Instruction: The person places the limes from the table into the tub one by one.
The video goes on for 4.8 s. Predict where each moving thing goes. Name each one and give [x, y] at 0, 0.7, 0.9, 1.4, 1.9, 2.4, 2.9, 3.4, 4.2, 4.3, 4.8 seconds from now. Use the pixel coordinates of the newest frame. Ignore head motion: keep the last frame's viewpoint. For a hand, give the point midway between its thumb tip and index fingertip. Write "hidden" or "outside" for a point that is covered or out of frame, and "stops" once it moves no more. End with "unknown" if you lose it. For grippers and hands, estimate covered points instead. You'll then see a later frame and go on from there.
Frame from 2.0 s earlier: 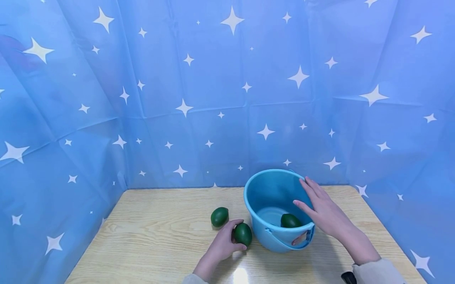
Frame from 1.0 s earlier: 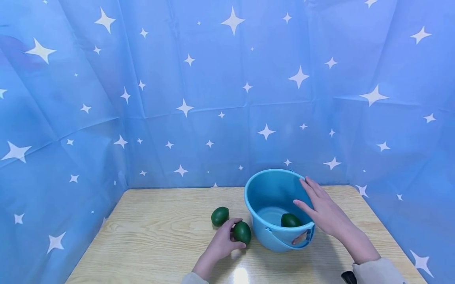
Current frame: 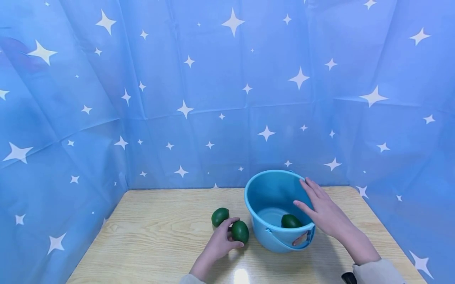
green lime: [240, 232] [238, 231] [237, 230] [236, 229] [235, 227] [234, 227] [233, 225] [232, 224] [232, 222] stops
left hand: [248, 232] [245, 230] [244, 229] [243, 228] [242, 226] [242, 225] [241, 224] [241, 223] [239, 221] stops

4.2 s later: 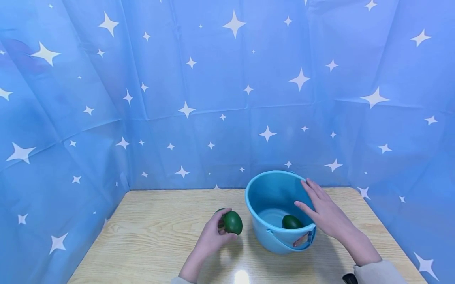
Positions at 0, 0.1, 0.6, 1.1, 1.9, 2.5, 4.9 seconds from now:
green lime: [232, 222] [232, 222] [232, 220] [232, 217] [232, 215] [232, 214] [237, 209]
left hand: [240, 221] [240, 221] [239, 219] [239, 217] [239, 214] [239, 213] [244, 208]

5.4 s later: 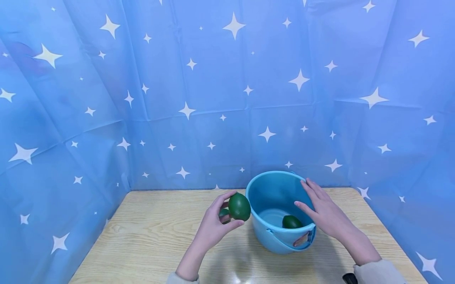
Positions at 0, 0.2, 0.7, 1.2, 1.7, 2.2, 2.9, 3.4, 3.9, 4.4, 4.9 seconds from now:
green lime: [239, 207] [240, 206] [243, 203] [246, 202] [249, 199] [253, 198] [257, 197] [259, 197] [269, 205] [275, 215] [275, 215]
left hand: [246, 205] [248, 205] [251, 203] [253, 201] [257, 198] [261, 196] [264, 195] [266, 194] [264, 192] [257, 190] [248, 192]

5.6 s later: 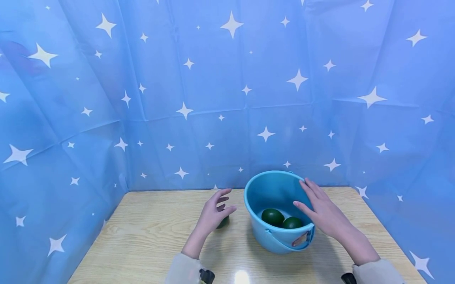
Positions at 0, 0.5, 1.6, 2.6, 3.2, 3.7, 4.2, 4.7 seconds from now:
left hand: [240, 198] [234, 204] [230, 214] stops

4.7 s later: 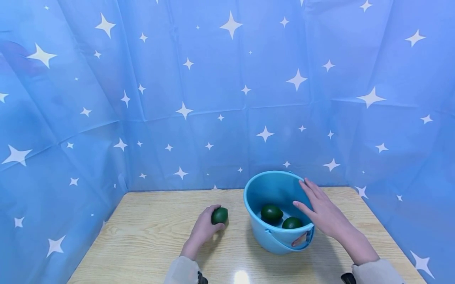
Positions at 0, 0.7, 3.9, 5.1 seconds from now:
green lime: [220, 215] [220, 211] [239, 195] [252, 198]
left hand: [228, 215] [228, 210] [248, 195] [260, 197]

